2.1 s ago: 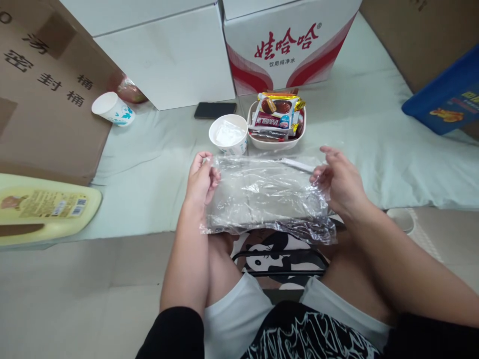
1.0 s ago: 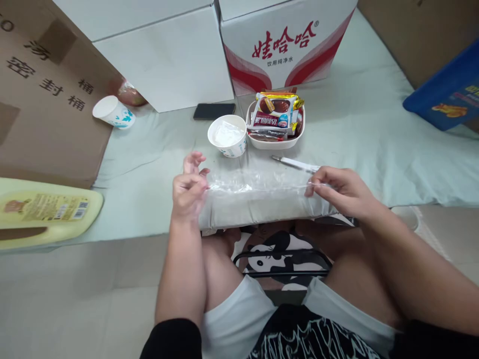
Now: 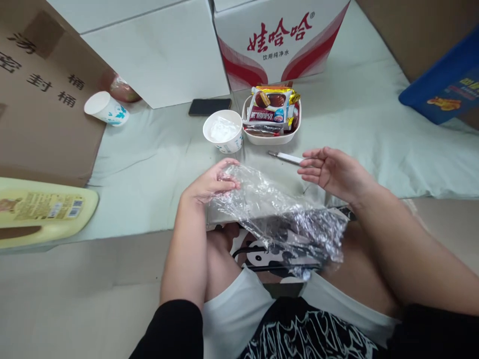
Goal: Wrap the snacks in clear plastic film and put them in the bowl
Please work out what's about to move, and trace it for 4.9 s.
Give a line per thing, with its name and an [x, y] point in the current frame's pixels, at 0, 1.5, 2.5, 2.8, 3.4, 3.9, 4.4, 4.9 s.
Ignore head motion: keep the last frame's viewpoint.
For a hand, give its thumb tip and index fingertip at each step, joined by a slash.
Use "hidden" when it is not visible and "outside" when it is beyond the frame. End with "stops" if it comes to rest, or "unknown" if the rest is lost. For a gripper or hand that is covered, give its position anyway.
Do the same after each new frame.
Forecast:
clear plastic film sheet: [278, 217] [267, 179] [264, 182] [267, 175] [268, 165] [261, 172] [273, 183] [267, 176]
left hand: [239, 188]/[239, 167] [245, 166]/[251, 173] [257, 178]/[258, 166] [258, 169]/[254, 167] [247, 167]/[239, 159] [267, 171]/[267, 174] [265, 173]/[266, 171] [269, 178]/[260, 155]
right hand: [312, 150]/[298, 160] [293, 170]/[290, 169] [273, 178]/[280, 178] [276, 174]/[280, 170] [285, 168]/[293, 154] [269, 185]/[271, 170] [283, 174]/[281, 175] [267, 175]/[271, 154]

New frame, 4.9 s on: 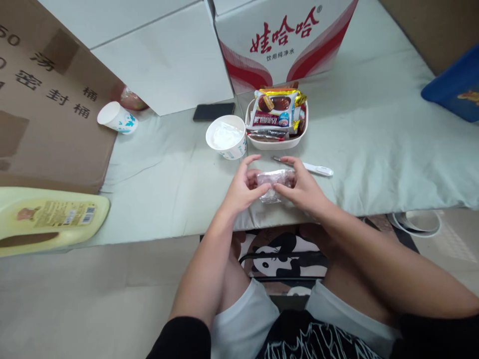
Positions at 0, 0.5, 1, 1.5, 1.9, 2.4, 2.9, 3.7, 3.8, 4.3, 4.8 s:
clear plastic film sheet: [272, 184] [203, 143] hidden hidden hidden hidden hidden hidden hidden hidden hidden
white tub of snack packets: [277, 119] [277, 119] [281, 116] [281, 117] [324, 100] [326, 101] [326, 102] [385, 54] [383, 42] [367, 7] [367, 7]
paper cup holding folded film: [227, 138] [227, 138] [227, 138] [227, 138] [227, 138] [262, 122] [240, 128] [236, 126] stops
left hand: [274, 187]/[265, 162] [210, 152]/[204, 149] [240, 149]/[244, 150] [273, 141]/[275, 97] [308, 137]/[328, 84] [276, 118]/[276, 85] [254, 109]/[249, 88] [375, 88]/[405, 41] [376, 73]/[399, 25] [389, 75]/[405, 49] [251, 178]/[241, 181]
right hand: [272, 183]/[277, 160] [274, 170]/[272, 159] [295, 148]/[284, 143] [299, 138]/[290, 143] [343, 130]/[329, 131] [343, 129]/[332, 130] [342, 130]/[332, 130] [364, 140]/[363, 133] [363, 143]/[363, 136] [347, 146]/[341, 143] [334, 153]/[334, 156]

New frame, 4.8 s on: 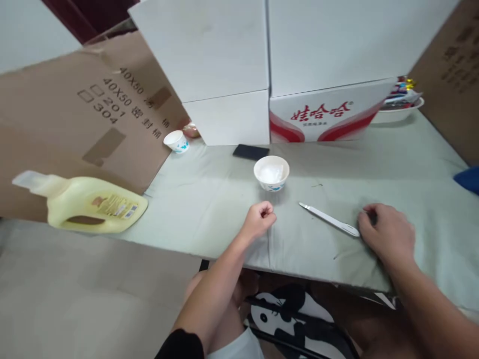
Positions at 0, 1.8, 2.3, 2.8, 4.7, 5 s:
pink plastic bowl: [192, 131] [178, 152] [236, 149] [351, 143] [335, 160] [335, 160]
bunch of blue snack packets: hidden hidden [208, 172] [208, 172] [230, 184] [297, 185]
clear plastic film wrapper: hidden hidden [209, 171] [209, 171] [229, 181] [296, 172]
left hand: [276, 217]/[267, 217] [230, 202]/[220, 210] [233, 202]/[220, 210] [249, 196]/[238, 204] [273, 215]/[277, 215] [273, 207]/[265, 215]
right hand: [362, 213]/[361, 216] [176, 152]/[180, 155] unknown

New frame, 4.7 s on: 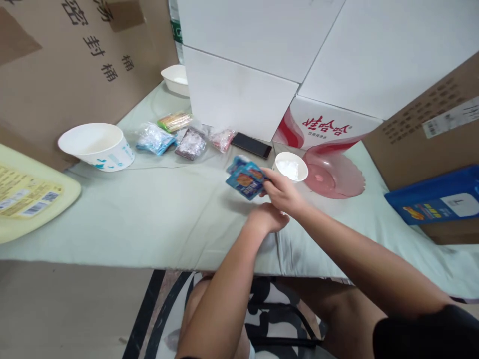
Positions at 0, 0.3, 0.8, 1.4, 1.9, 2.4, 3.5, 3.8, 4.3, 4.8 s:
bunch of blue snack packets: [247, 178] [329, 190] [308, 200] [318, 222] [310, 208] [298, 195] [285, 189] [310, 219] [303, 218] [314, 215]
clear plastic film wrapper: [245, 175] [328, 177] [301, 196] [319, 221] [307, 210] [295, 197] [283, 190] [308, 219] [293, 215] [298, 211]
white utility knife: [320, 220] [320, 220] [320, 220] [320, 220] [320, 220] [314, 214] [327, 211] [332, 212] [365, 217] [365, 217]
left hand: [287, 218]/[286, 217] [294, 210]/[286, 217] [319, 208]/[304, 204] [323, 229]/[308, 212] [319, 208]/[301, 197] [306, 197]/[284, 190] [289, 196]/[273, 181] [307, 219]/[295, 206] [281, 203]/[279, 203] [281, 211]/[281, 188]
right hand: [263, 182]/[249, 173] [336, 202]/[330, 192] [328, 227]/[332, 213] [326, 214]/[321, 213] [306, 222]/[295, 211] [322, 217]/[319, 208] [320, 215]/[316, 212] [329, 211]/[322, 203] [317, 229]/[306, 222] [331, 223]/[326, 218]

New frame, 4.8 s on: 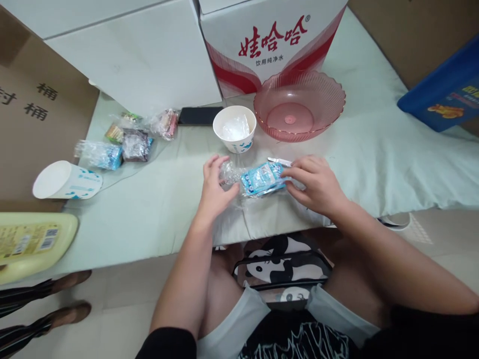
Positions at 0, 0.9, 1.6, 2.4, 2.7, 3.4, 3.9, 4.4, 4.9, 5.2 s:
bunch of blue snack packets: [262, 179] [261, 181] [271, 172] [312, 102] [287, 125] [288, 119] stops
clear plastic film wrapper: [247, 179] [259, 195] [259, 193] [270, 184] [274, 187] [246, 196] [264, 185] [269, 178] [271, 173] [268, 178]
left hand: [236, 184]/[228, 160] [253, 190]/[236, 172] [255, 187]/[244, 167] [234, 180]/[229, 167] [237, 181]/[230, 166] [223, 180]/[210, 164] [222, 174]/[216, 160] [217, 165]/[213, 157] [208, 163]/[203, 163] [203, 160]/[203, 175]
right hand: [288, 181]/[280, 176] [274, 195]/[261, 176] [281, 183]/[267, 164] [314, 109]/[311, 99] [295, 132]/[291, 125] [323, 174]/[265, 168] [295, 157]/[298, 158] [299, 154]/[305, 157] [331, 140]/[333, 147] [327, 157]/[329, 160]

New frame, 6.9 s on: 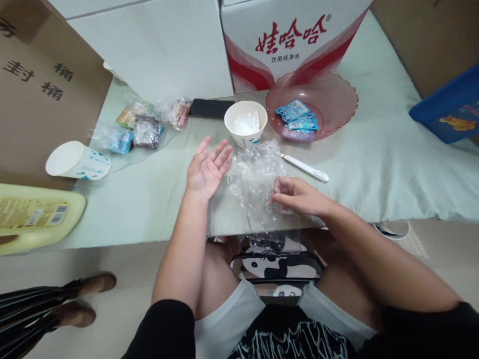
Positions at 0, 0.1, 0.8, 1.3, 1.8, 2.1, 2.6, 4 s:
clear plastic film wrapper: [257, 187] [266, 189] [274, 197] [275, 197] [270, 177] [267, 180] [265, 170] [274, 179]
left hand: [212, 150]/[215, 138] [223, 151]/[234, 152] [261, 178]/[257, 176] [258, 185]/[251, 184] [258, 168]/[254, 165] [254, 177]/[252, 170] [243, 171]/[238, 162] [276, 185]/[266, 163]
right hand: [269, 202]/[279, 196] [269, 190]/[280, 186] [291, 177]/[293, 187] [285, 175]/[289, 153] [279, 178]/[281, 170] [280, 182]/[282, 175] [285, 179]/[285, 170] [277, 180]/[282, 162]

